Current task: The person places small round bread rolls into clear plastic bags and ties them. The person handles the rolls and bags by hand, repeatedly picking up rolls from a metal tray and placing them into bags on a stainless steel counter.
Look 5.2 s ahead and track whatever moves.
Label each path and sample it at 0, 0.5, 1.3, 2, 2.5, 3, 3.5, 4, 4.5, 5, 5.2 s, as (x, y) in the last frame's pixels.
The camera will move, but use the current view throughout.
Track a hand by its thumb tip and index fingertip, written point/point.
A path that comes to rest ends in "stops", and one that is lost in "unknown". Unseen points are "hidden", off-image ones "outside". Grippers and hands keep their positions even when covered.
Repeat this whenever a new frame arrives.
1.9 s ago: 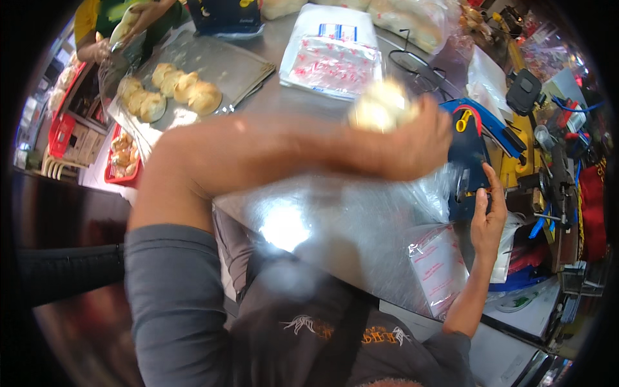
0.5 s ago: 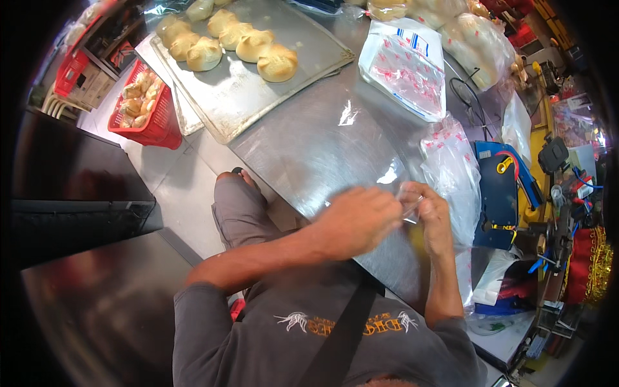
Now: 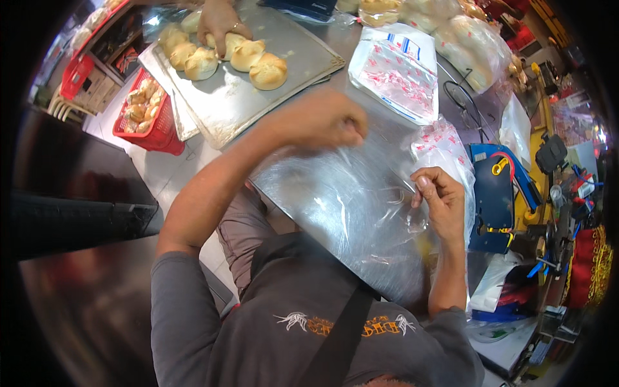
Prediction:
clear plastic bag: (387, 184) (386, 163) (357, 220) (348, 172) (347, 188) (349, 195) (335, 179) (323, 183) (163, 97) (276, 46) (294, 52)
pair of bread rolls: (260, 65) (260, 65) (260, 65) (260, 65) (260, 65) (260, 65) (260, 65) (240, 66) (365, 149) (362, 141) (360, 124)
left hand: (348, 148)/(365, 128) (381, 192)/(400, 172) (356, 186)/(363, 163) (310, 135)/(305, 146) (320, 154)/(311, 166) (312, 164)/(321, 158) (307, 154)/(314, 142) (307, 163)/(316, 146) (184, 77)/(180, 52) (242, 31)/(269, 4) (286, 66)/(306, 44)
right hand: (416, 180)/(409, 181) (414, 152)/(411, 152) (362, 188)/(353, 123) (367, 109)/(381, 93) (346, 152)/(345, 148) (345, 172)/(347, 167) (265, 94)/(239, 52) (259, 86)/(248, 53) (359, 175)/(376, 133) (371, 163)/(359, 122) (356, 149)/(356, 96)

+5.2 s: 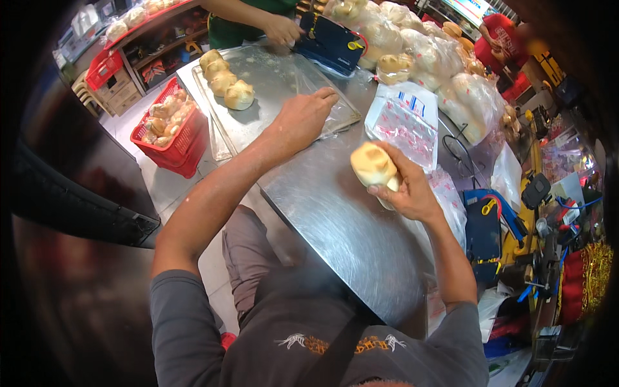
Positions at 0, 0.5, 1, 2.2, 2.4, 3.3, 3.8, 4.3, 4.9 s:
clear plastic bag: (324, 102) (336, 136) (336, 158) (337, 211) (342, 206) (335, 174) (342, 158) stops
pair of bread rolls: (375, 168) (343, 154) (337, 168) hidden hidden (346, 175) (340, 160) (331, 162) (333, 167)
pair of bread rolls: (233, 91) (233, 91) (233, 91) (223, 86) (225, 84) (420, 181) (387, 213) (363, 159) (350, 158)
left hand: (316, 113)/(335, 96) (332, 169)/(362, 141) (370, 204)/(396, 177) (376, 240)/(392, 225) (379, 239)/(391, 228) (368, 211)/(391, 180) (371, 203)/(396, 178) (389, 201)/(410, 172) (404, 205)/(419, 180)
right hand: (369, 190)/(372, 146) (344, 173)/(342, 149) (382, 186)/(370, 181) (221, 99)/(226, 74) (228, 92)/(230, 72) (408, 197)/(433, 153) (379, 230)/(395, 196) (388, 209)/(408, 176) (380, 197)/(399, 169)

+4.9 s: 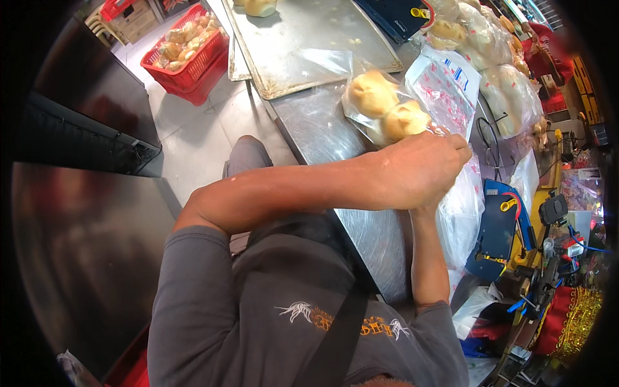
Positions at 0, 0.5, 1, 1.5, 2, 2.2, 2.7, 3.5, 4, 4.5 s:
clear plastic bag: (382, 102) (410, 121) (405, 118) (394, 115) (404, 123) (403, 121) (395, 119) (391, 119) stops
pair of bread rolls: (368, 111) (392, 119) (384, 128) (395, 138) (414, 137) (414, 135) (404, 135) stops
pair of bread rolls: (389, 106) (428, 121) (425, 121) (396, 107) (401, 126) (399, 127) (392, 124) stops
left hand: (437, 174)/(458, 152) (452, 95)/(467, 65) (421, 100)/(437, 40) (401, 132)/(391, 89) (398, 152)/(406, 104) (396, 149)/(403, 106) stops
right hand: (411, 157)/(438, 134) (449, 134)/(469, 109) (454, 105)/(438, 100) (404, 107)/(412, 93) (448, 102)/(418, 109) (441, 104)/(419, 101) (406, 104)/(403, 99) (410, 103)/(402, 100) (410, 103)/(403, 99) (411, 104)/(410, 105)

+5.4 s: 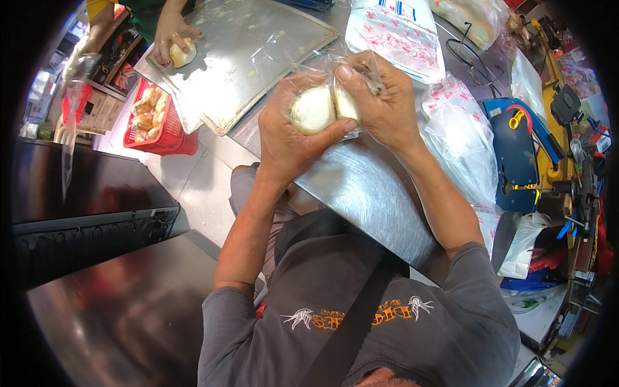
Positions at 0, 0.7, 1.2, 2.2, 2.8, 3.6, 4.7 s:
clear plastic bag: (324, 100) (338, 94) (343, 100) (338, 108) (329, 111) (326, 115) (310, 111)
pair of bread rolls: (347, 104) (356, 103) (362, 112) hidden hidden hidden hidden
pair of bread rolls: (311, 109) (320, 105) (327, 109) (341, 122) hidden hidden hidden
left hand: (354, 125)/(320, 80) (362, 125)/(322, 69) (360, 130)/(342, 80) (360, 138)/(362, 86) (353, 137)/(352, 112) (346, 129)/(343, 109) (342, 120)/(339, 105)
right hand: (337, 76)/(339, 74) (352, 57)/(347, 64) (335, 83)/(338, 71) (332, 95)/(330, 85) (329, 104)/(323, 89) (323, 107)/(317, 92) (321, 110)/(309, 96)

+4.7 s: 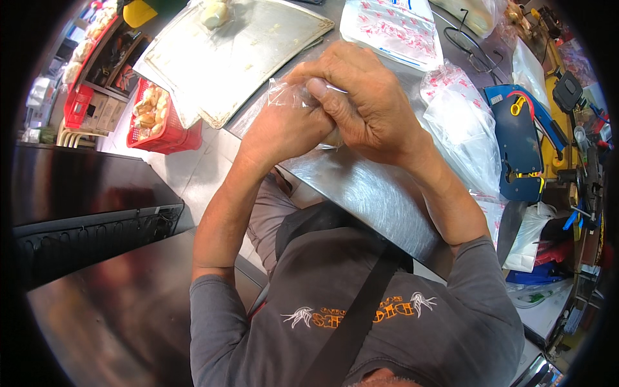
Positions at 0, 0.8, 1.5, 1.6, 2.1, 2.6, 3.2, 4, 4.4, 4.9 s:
clear plastic bag: (302, 99) (309, 101) (313, 97) (313, 98) (325, 100) (326, 102) (316, 107) (313, 105) (310, 104) (301, 105)
pair of bread rolls: hidden (332, 136) (332, 130) (331, 128) (331, 122) (333, 126) (332, 134) (328, 133) (325, 133) (318, 137)
left hand: (336, 107)/(333, 93) (334, 103)/(336, 93) (330, 89)/(337, 69) (327, 88)/(336, 70) (334, 81)/(334, 72) (342, 88)/(347, 73) (358, 107)/(354, 79) (332, 105)/(338, 83) (336, 102)/(343, 77) (328, 103)/(334, 78)
right hand: (310, 96)/(299, 83) (316, 90)/(309, 67) (317, 86)/(313, 61) (318, 84)/(313, 62) (329, 80)/(324, 59) (332, 77)/(325, 64) (331, 89)/(316, 76) (322, 90)/(310, 80) (317, 92)/(306, 78) (305, 100)/(295, 79)

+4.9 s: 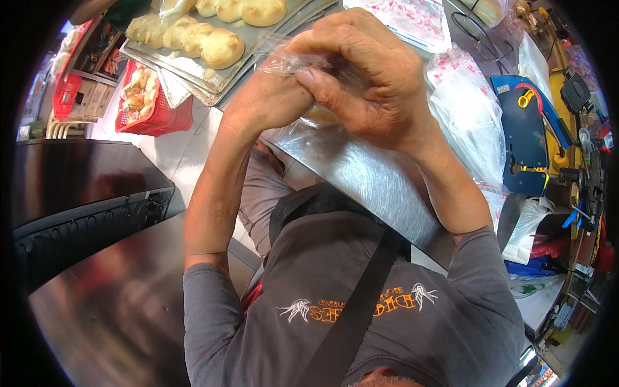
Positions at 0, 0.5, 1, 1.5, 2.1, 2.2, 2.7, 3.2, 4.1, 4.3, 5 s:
clear plastic bag: (302, 79) (282, 84) (314, 79) (317, 90) (313, 90) (312, 87) (305, 79) (302, 82) (296, 85) (306, 81) (340, 73)
pair of bread rolls: (320, 115) (322, 107) (324, 98) (337, 121) (334, 119) (333, 118) (326, 117) (321, 118) (315, 118) (316, 101) (340, 54)
left hand: (331, 79)/(339, 52) (323, 85)/(326, 58) (322, 80)/(329, 50) (341, 85)/(356, 55) (347, 87)/(347, 58) (340, 88)/(344, 57) (335, 92)/(335, 51) (332, 97)/(337, 57) (331, 98)/(333, 58) (311, 60)/(313, 41) (267, 41)/(311, 37)
right hand: (309, 73)/(299, 49) (297, 83)/(285, 61) (310, 70)/(301, 38) (328, 74)/(312, 60) (325, 78)/(309, 62) (320, 79)/(308, 62) (314, 81)/(303, 57) (310, 84)/(298, 63) (301, 82)/(289, 59) (303, 95)/(294, 51) (349, 100)/(359, 45)

